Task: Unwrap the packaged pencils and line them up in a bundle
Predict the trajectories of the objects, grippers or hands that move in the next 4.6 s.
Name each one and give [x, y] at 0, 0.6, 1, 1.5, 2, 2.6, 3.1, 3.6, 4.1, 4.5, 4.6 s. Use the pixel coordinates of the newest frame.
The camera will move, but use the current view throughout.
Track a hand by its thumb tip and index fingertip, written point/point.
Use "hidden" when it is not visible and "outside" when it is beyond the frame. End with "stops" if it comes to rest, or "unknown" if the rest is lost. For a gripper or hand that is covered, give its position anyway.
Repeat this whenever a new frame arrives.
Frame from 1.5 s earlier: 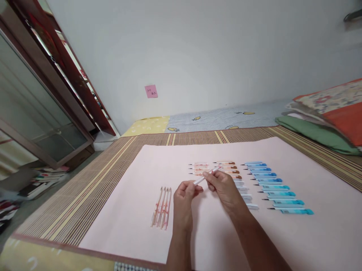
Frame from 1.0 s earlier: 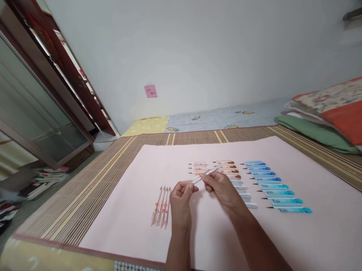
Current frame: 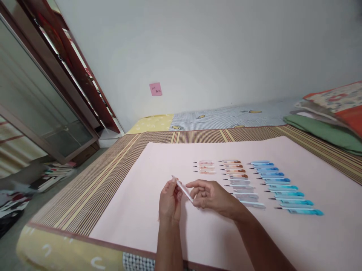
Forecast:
white and pink pencil: [183, 189] [180, 193] [184, 194] [183, 204] [179, 205] [176, 205] [176, 203] hidden hidden hidden hidden
pink patterned pencil sleeve: [208, 173] [208, 173] [208, 173] [208, 173] [208, 173] [208, 173] [208, 173] [207, 174] [207, 175] [205, 186] [205, 186]
left hand: [177, 177]/[177, 181] [179, 177]/[180, 180] [180, 178]/[182, 178] [150, 184]/[150, 182] [150, 185]/[150, 183] [152, 185]/[152, 183] [153, 185]/[153, 183] [168, 178]/[168, 176] [174, 177]/[174, 175] stops
right hand: [192, 204]/[186, 190] [186, 217]/[181, 204] [181, 200]/[188, 196] [179, 210]/[181, 193] [180, 229]/[178, 207] [180, 224]/[175, 215] [179, 224]/[173, 216] [208, 180]/[203, 179] [215, 178]/[212, 177] [212, 178]/[210, 180] [212, 173]/[209, 173]

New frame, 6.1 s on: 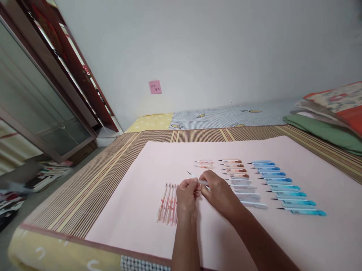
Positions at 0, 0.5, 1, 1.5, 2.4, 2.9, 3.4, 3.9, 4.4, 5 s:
thin white pencil insert: [197, 179] [212, 175] [216, 174] [210, 175] [207, 176] [194, 172] [189, 171] [196, 174] [205, 176] [206, 179]
pink patterned pencil sleeve: [206, 186] [206, 186] [206, 186] [206, 186] [206, 186] [206, 186] [206, 186] [221, 168] [226, 171] [221, 175]
left hand: [199, 176]/[196, 182] [192, 177]/[193, 179] [188, 178]/[189, 179] [189, 174]/[188, 180] [196, 178]/[194, 176] [185, 179]/[184, 178] [179, 179]/[178, 178] [185, 180]/[185, 180] [191, 180]/[191, 180] [195, 177]/[196, 181]
right hand: [205, 185]/[202, 184] [222, 170]/[221, 167] [226, 168]/[225, 166] [222, 171]/[220, 170] [217, 171]/[216, 177] [213, 173]/[209, 171] [210, 186]/[208, 187] [227, 168]/[224, 166] [230, 172]/[226, 168] [227, 176]/[223, 173]

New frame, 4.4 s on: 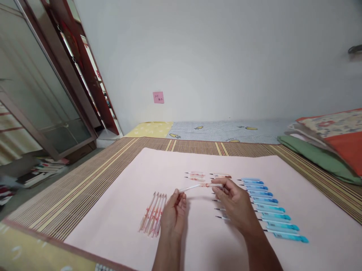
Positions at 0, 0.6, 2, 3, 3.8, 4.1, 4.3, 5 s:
thin white pencil insert: [191, 188] [190, 192] [192, 189] [191, 189] [191, 190] [185, 189] [181, 187] [180, 190]
pink patterned pencil sleeve: [210, 185] [205, 189] [208, 187] [207, 187] [205, 189] [200, 190] [195, 190] [186, 200]
left hand: [178, 192]/[178, 192] [182, 189]/[183, 193] [186, 192]/[183, 182] [185, 193]/[181, 182] [183, 189]/[184, 189] [181, 189]/[181, 185] [179, 187]/[180, 186] [182, 189]/[182, 191]
right hand: [213, 187]/[212, 183] [210, 191]/[208, 187] [212, 187]/[210, 185] [211, 186]/[210, 186] [208, 188]/[207, 188] [206, 189]/[206, 192] [202, 192]/[203, 194] [190, 208]/[193, 213]

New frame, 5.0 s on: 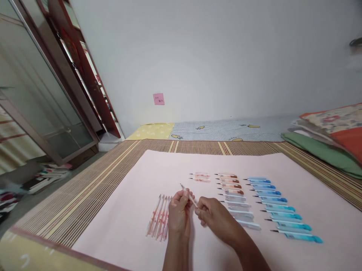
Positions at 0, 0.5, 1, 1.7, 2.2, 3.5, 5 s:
thin white pencil insert: [186, 192] [188, 193] [181, 206] [173, 210] [174, 210] [176, 206] [175, 211]
pink patterned pencil sleeve: [194, 202] [195, 209] [185, 217] [171, 220] [172, 220] [176, 216] [173, 220]
left hand: [189, 191]/[188, 193] [187, 190]/[191, 189] [152, 193]/[152, 189] [141, 198]/[140, 195] [144, 198]/[143, 195] [147, 198]/[146, 194] [149, 197]/[148, 194]
right hand: [198, 210]/[201, 216] [192, 212]/[199, 218] [181, 222]/[184, 218] [177, 236]/[171, 221] [173, 246]/[174, 240] [181, 225]/[182, 231] [175, 248]/[174, 242]

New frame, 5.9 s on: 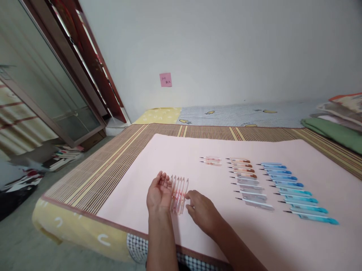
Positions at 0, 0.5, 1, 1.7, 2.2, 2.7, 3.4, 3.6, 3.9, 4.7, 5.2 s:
thin white pencil insert: [209, 163] [209, 163] [209, 163] [209, 163] [209, 163] [208, 164] [208, 169] [209, 171] [210, 169] [206, 173] [211, 171]
pink patterned pencil sleeve: [213, 164] [213, 164] [213, 164] [213, 164] [213, 164] [211, 171] [214, 176] stops
left hand: [162, 176]/[161, 173] [162, 176]/[160, 173] [163, 176]/[161, 173] [163, 176]/[161, 173] [169, 174]/[167, 170] [170, 173]/[168, 169] [177, 172]/[176, 169] [181, 171]/[181, 169] [187, 172]/[187, 170] [206, 172]/[203, 174] [195, 172]/[194, 171]
right hand: [191, 206]/[186, 200] [191, 203]/[185, 195] [190, 203]/[184, 195] [189, 198]/[185, 189] [216, 170]/[211, 167] [219, 164]/[213, 164] [220, 172]/[215, 171] [221, 175]/[217, 174] [220, 174]/[217, 172] [213, 178]/[205, 175] [213, 171]/[210, 169]

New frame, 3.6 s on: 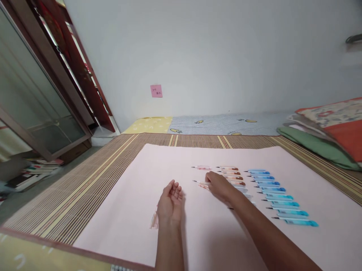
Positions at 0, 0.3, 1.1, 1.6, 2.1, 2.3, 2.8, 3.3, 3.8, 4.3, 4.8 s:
thin white pencil insert: [201, 182] [202, 180] [198, 185] [202, 183] [209, 174] [207, 177] [205, 178] [201, 179] [199, 180] [193, 176] [189, 177]
left hand: [173, 185]/[173, 182] [179, 184]/[179, 182] [198, 185]/[196, 186] [187, 185]/[187, 184] [182, 185]/[183, 183] [181, 185]/[182, 182] [184, 184]/[184, 182] [191, 184]/[187, 181] [192, 184]/[187, 185] [183, 184]/[181, 183] [179, 184]/[178, 182]
right hand: [213, 185]/[209, 185] [212, 184]/[209, 182] [205, 190]/[197, 188] [205, 182]/[202, 180] [221, 170]/[223, 169] [220, 172]/[220, 169] [217, 173]/[215, 170] [214, 173]/[207, 170] [211, 173]/[205, 169] [214, 173]/[209, 168] [213, 192]/[211, 193]

